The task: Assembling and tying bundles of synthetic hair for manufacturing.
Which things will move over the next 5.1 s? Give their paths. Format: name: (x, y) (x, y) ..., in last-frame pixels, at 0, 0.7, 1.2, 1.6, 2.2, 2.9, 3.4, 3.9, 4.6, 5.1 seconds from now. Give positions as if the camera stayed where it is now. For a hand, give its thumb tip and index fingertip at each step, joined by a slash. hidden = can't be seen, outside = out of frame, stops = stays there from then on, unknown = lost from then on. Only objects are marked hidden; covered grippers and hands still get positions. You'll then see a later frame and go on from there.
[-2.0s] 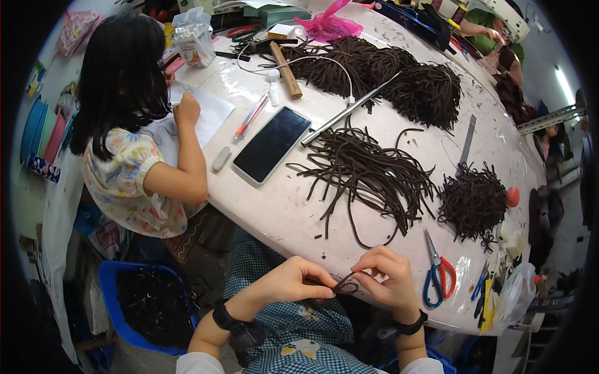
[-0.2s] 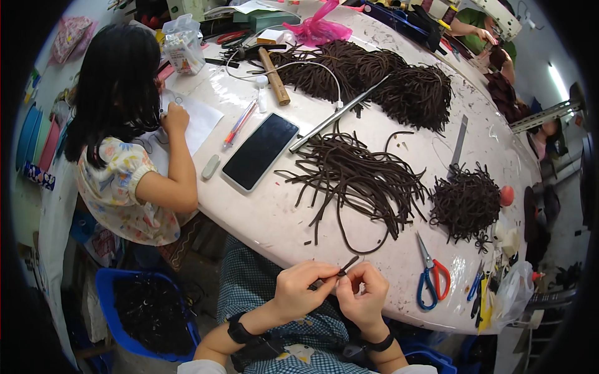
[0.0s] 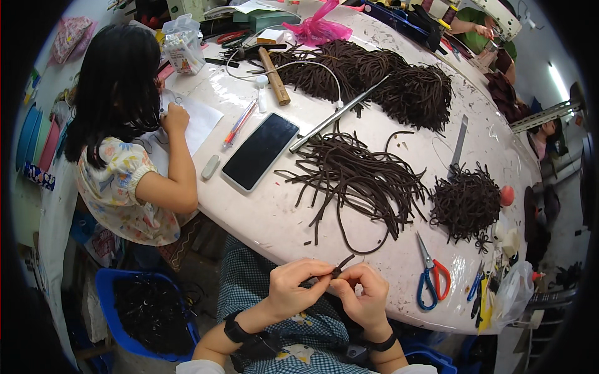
dark brown cord: (337, 271) (340, 290) (341, 276) (338, 274) (336, 277) (336, 279) (335, 278) (331, 282) (335, 284) (339, 281)
left hand: (329, 274)/(327, 268) (336, 293)/(339, 286) (335, 281)/(335, 274) (332, 265)/(333, 272) (334, 266)/(332, 273) (336, 279)/(338, 276) (331, 276)/(332, 275) (330, 280)/(333, 278) (327, 270)/(322, 270) (339, 283)/(339, 271)
right hand: (335, 277)/(344, 279) (346, 272)/(353, 268) (341, 282)/(346, 274) (345, 283)/(343, 276) (335, 288)/(338, 289) (346, 285)/(350, 287) (332, 286)/(337, 275) (331, 290)/(336, 285) (340, 286)/(336, 279) (347, 280)/(346, 276)

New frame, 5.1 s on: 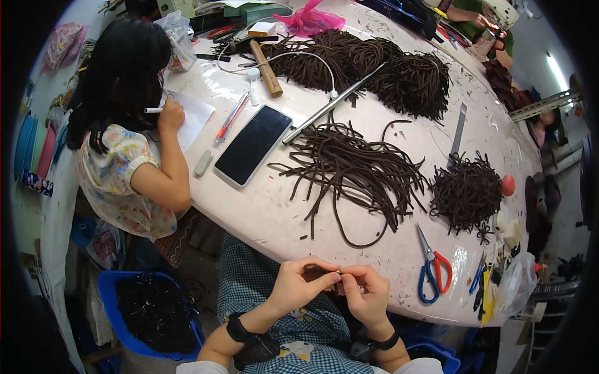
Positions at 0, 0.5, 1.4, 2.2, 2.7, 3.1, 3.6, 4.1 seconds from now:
dark brown cord: (355, 246) (355, 246) (355, 246) (357, 245) (315, 266) (298, 262) (279, 258) (242, 255)
left hand: (337, 277)/(337, 266) (337, 280)/(335, 270) (344, 287)/(344, 279) outside outside (346, 322)/(352, 305) (272, 269)/(278, 275) (243, 261)/(255, 267)
right hand: (345, 274)/(343, 270) (350, 279)/(342, 278) (348, 289)/(348, 291) (365, 250)/(368, 242) (329, 310)/(325, 303) (346, 328)/(342, 324) (316, 290)/(313, 276) (300, 297)/(295, 285)

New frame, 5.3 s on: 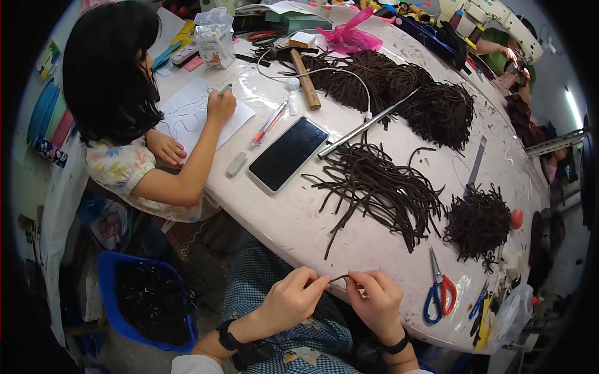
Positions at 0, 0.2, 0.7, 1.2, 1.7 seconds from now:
left hand: (322, 289)/(326, 278) (329, 283)/(331, 273) (338, 280)/(341, 277) stops
right hand: (351, 281)/(353, 277) (346, 279)/(350, 276) (348, 271)/(345, 269) (352, 275)/(350, 273) (340, 285)/(340, 283)

